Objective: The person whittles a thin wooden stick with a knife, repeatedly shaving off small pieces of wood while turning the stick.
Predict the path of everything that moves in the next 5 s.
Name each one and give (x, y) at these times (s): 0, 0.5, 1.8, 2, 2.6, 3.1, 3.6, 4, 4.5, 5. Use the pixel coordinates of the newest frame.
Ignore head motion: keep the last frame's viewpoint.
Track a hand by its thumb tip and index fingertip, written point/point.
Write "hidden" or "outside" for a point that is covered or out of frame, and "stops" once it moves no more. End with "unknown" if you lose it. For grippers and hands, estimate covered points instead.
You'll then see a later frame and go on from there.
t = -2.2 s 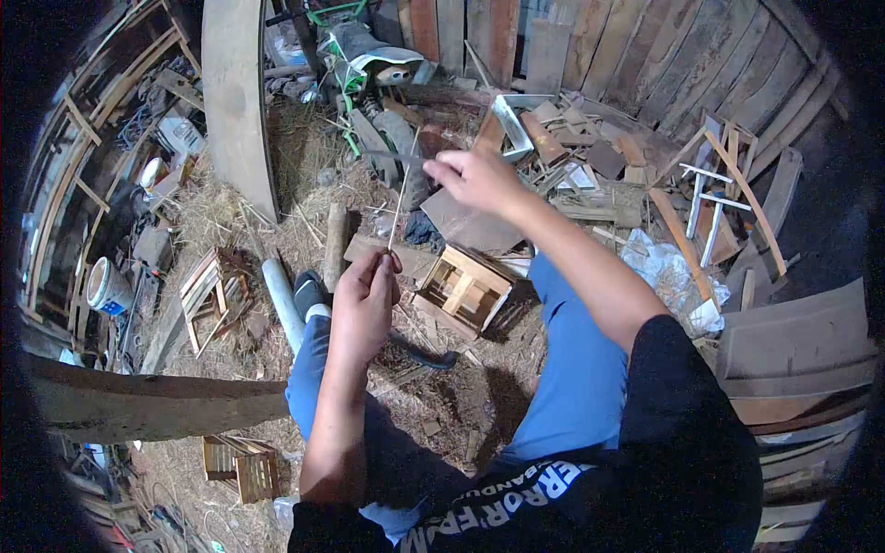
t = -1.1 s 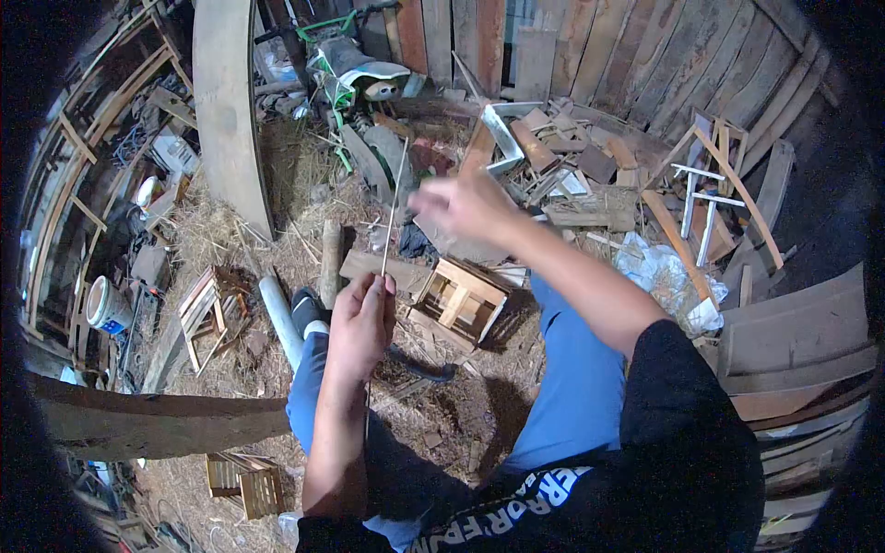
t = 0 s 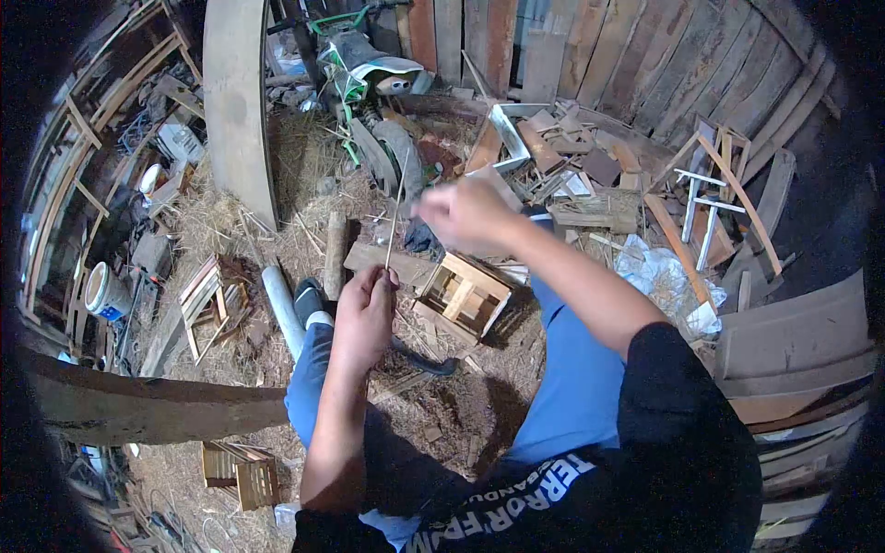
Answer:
thin wooden stick: (387, 265) (385, 268) (386, 259) (390, 261) (395, 268) (391, 265) (387, 269) (384, 263) (385, 262) (420, 260)
knife with black handle: (407, 209) (398, 225) (395, 235) (410, 208) (409, 220) (405, 221) (410, 209) (400, 225) (388, 244) (459, 136)
left hand: (387, 274)/(394, 287) (383, 272)/(393, 288) (386, 255)/(393, 265) (390, 258)/(395, 268) (395, 270)/(397, 279) (390, 277)/(399, 285) (387, 283)/(391, 286) (384, 281)/(383, 286) (382, 282)/(380, 283) (420, 277)/(421, 280)
right hand: (414, 218)/(427, 215) (406, 224)/(426, 224) (406, 235)/(425, 230) (417, 207)/(445, 211) (421, 222)/(435, 222) (415, 227)/(437, 225) (417, 207)/(434, 213) (412, 229)/(437, 229) (406, 237)/(426, 238) (442, 155)/(451, 163)

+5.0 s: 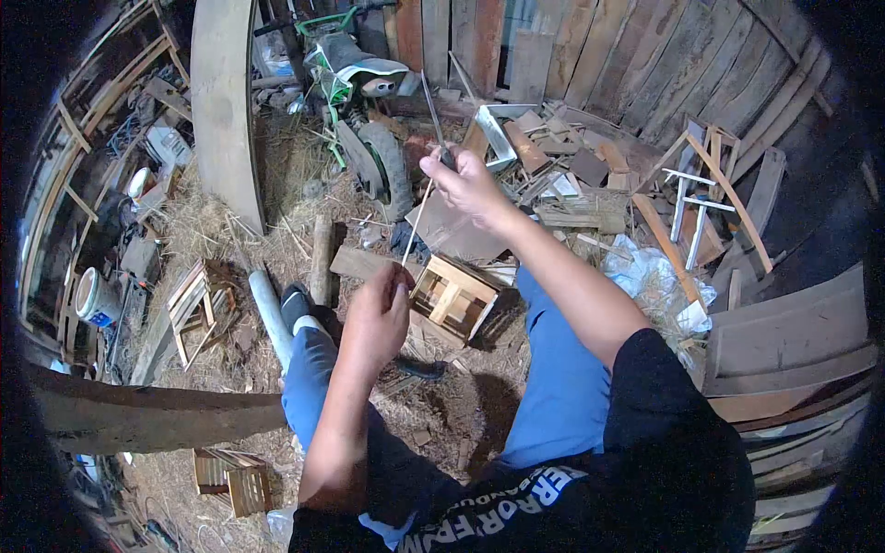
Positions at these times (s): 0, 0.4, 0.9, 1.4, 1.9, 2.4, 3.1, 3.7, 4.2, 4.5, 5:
thin wooden stick: (402, 265) (411, 249) (389, 239) (377, 245) (385, 247) (382, 248) (385, 262) (378, 264) (374, 263) (367, 263) (374, 273)
knife with black handle: (441, 138) (455, 129) (403, 212) (410, 189) (403, 214) (395, 219) (410, 208) (391, 240) (382, 233) (376, 234) (393, 217)
left hand: (402, 283)/(403, 286) (411, 252)/(421, 270) (389, 247)/(397, 257) (379, 255)/(382, 260) (385, 263)/(385, 268) (376, 260)/(380, 269) (383, 270)/(387, 280) (373, 270)/(381, 288) (372, 270)/(380, 290) (363, 266)/(375, 284) (371, 271)/(384, 290)
right hand: (424, 158)/(433, 166) (447, 150)/(448, 165) (413, 222)/(427, 219) (417, 208)/(441, 206) (410, 213)/(430, 212) (400, 222)/(419, 214) (416, 206)/(432, 206) (401, 240)/(420, 234) (393, 236)/(415, 228) (387, 237)/(408, 228) (402, 218)/(426, 217)

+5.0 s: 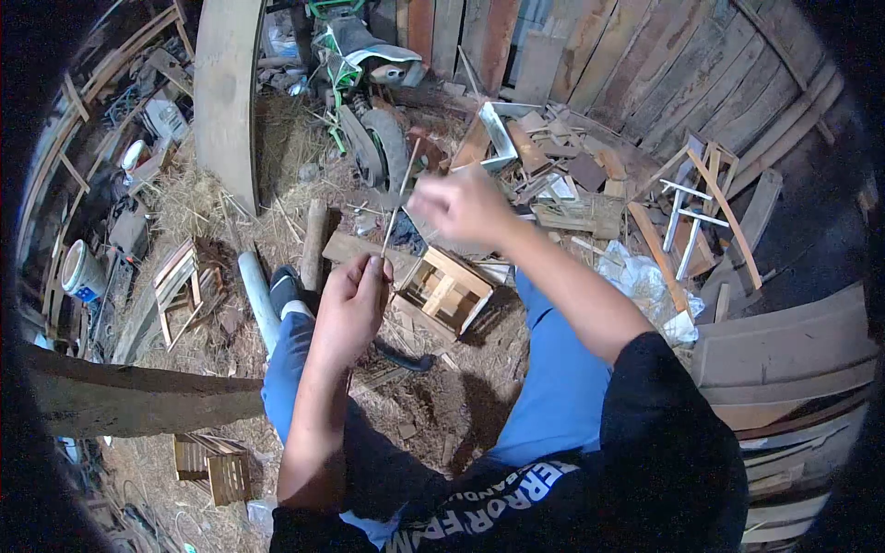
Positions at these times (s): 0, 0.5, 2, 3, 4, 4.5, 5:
thin wooden stick: (382, 257) (381, 260) (378, 253) (387, 262) (390, 268) (385, 248) (301, 179)
knife with black handle: (404, 202) (406, 187) (391, 233) (407, 201) (425, 171) (457, 135) (441, 155)
left hand: (379, 255)/(391, 276) (378, 258)/(383, 279) (375, 255)/(380, 271) (383, 262)/(385, 282) (385, 269)/(389, 287) (384, 250)/(398, 263) (332, 206)/(344, 199)
right hand: (413, 204)/(437, 204) (412, 203)/(431, 205) (400, 230)/(425, 223) (416, 207)/(432, 205) (431, 179)/(444, 184) (466, 145)/(462, 180) (424, 176)/(427, 194)

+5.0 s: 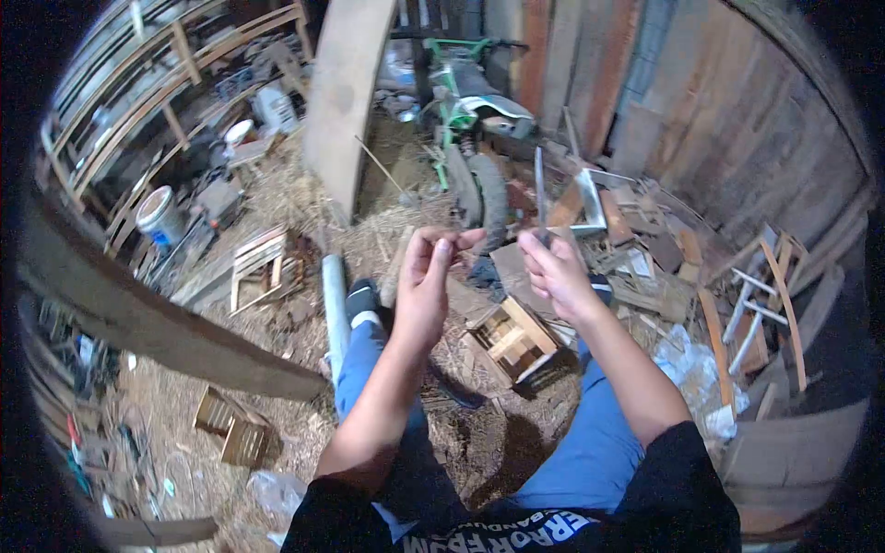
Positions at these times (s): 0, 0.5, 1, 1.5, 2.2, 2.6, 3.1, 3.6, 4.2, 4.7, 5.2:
thin wooden stick: (422, 210) (405, 216) (397, 239) (413, 249) (478, 300) (498, 310) (499, 308) (495, 313) (494, 319) (520, 324) (523, 329)
knife with black handle: (542, 218) (518, 243) (537, 261) (532, 273) (544, 273) (542, 277) (538, 276) (510, 299) (497, 321) (495, 329) (501, 340)
left hand: (444, 240)/(455, 237) (430, 234)/(439, 230) (364, 230)/(365, 215) (371, 235)/(368, 225) (456, 267)/(455, 259) (475, 277)/(475, 270) (473, 280)/(473, 273) (468, 292)/(467, 284) (476, 307)/(479, 302) (474, 316)/(479, 312) (480, 327)/(485, 322)
right hand: (525, 233)/(524, 249) (496, 266)/(494, 266) (518, 279)/(520, 281) (513, 292)/(514, 294) (530, 289)/(531, 292) (528, 293)/(529, 297) (526, 291)/(528, 292) (514, 321)/(506, 320) (503, 337)/(505, 335) (503, 354)/(508, 341) (502, 367)/(509, 339)

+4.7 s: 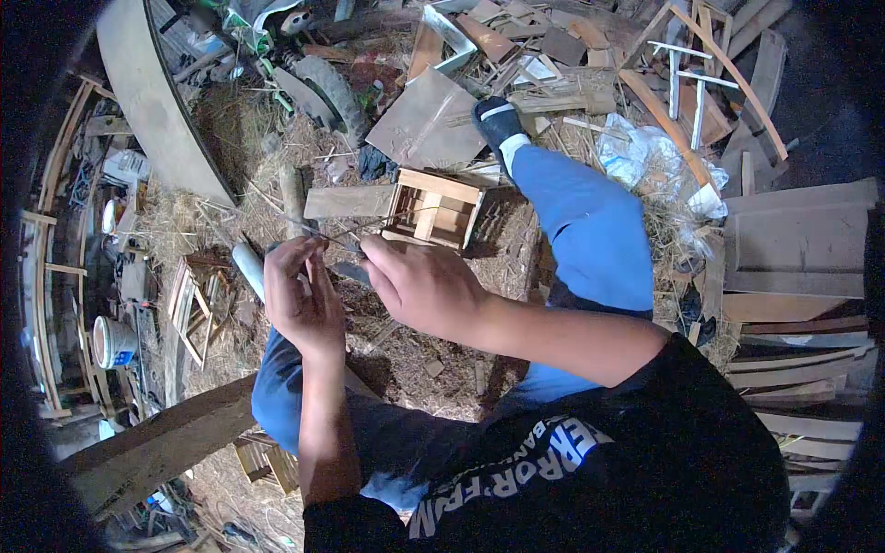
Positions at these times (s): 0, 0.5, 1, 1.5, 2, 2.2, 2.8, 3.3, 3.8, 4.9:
thin wooden stick: (371, 223) (375, 228) (336, 193) (378, 147) (323, 132) (270, 117) (260, 114) (264, 98) (263, 105) (291, 132)
knife with black handle: (348, 246) (366, 250) (384, 200) (414, 71) (349, 50) (292, 115) (300, 221) (309, 218) (313, 205) (325, 202)
left hand: (312, 250)/(309, 245) (321, 260)/(319, 254) (311, 269)/(307, 266) (368, 296)/(347, 279) (328, 265)/(351, 280) (288, 256)/(307, 263) (297, 234)/(302, 214) (294, 238)/(303, 226) (293, 241)/(306, 246) (300, 263)/(310, 270)
right hand: (374, 269)/(373, 248) (388, 280)/(375, 244) (396, 223)/(401, 221) (376, 114)/(394, 113) (319, 111)/(342, 104) (298, 139)/(322, 129) (315, 227)/(326, 206) (327, 221)/(332, 203) (327, 198)/(337, 180) (334, 191)/(349, 173)

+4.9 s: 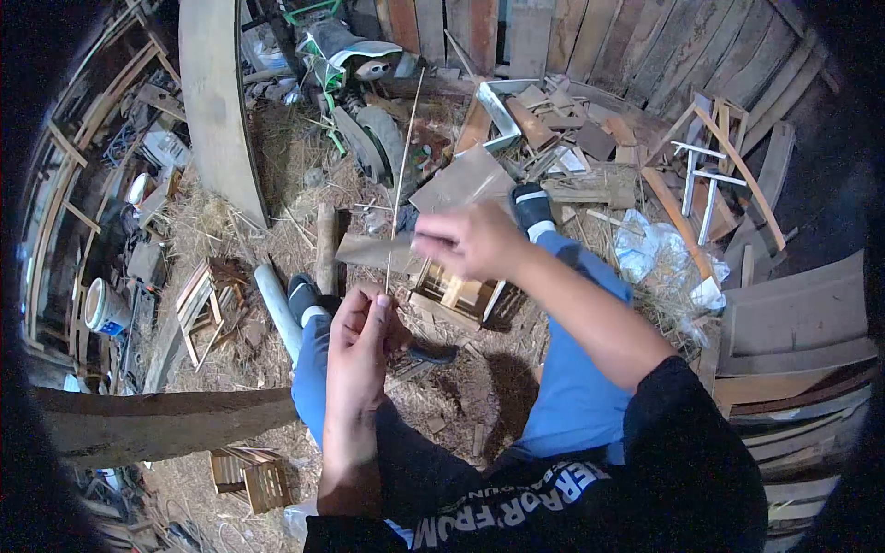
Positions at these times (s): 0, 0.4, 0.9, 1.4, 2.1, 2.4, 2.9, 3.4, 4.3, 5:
thin wooden stick: (401, 180) (415, 183) (432, 198) (380, 217) (374, 271) (377, 257) (396, 256) (391, 265) (386, 276) (381, 277)
knife with black handle: (408, 247) (422, 189) (434, 170) (390, 235) (473, 149) (396, 251) (406, 275) (394, 282) (397, 263) (395, 267)
left hand: (381, 293)/(389, 301) (391, 301)/(397, 311) (418, 328)/(432, 330) (389, 287)/(415, 302) (370, 302)/(395, 326) (372, 288)/(401, 308) (399, 292)/(417, 310) (388, 293)/(408, 321) (379, 299)/(401, 323) (382, 302)/(399, 330)
right hand: (420, 240)/(432, 228) (432, 188)/(452, 183) (445, 182)/(455, 170) (404, 246)/(411, 224) (474, 154)/(474, 158) (408, 262)/(421, 248) (421, 281)/(428, 264) (408, 281)/(426, 264) (407, 267)/(426, 258) (405, 262)/(424, 254)

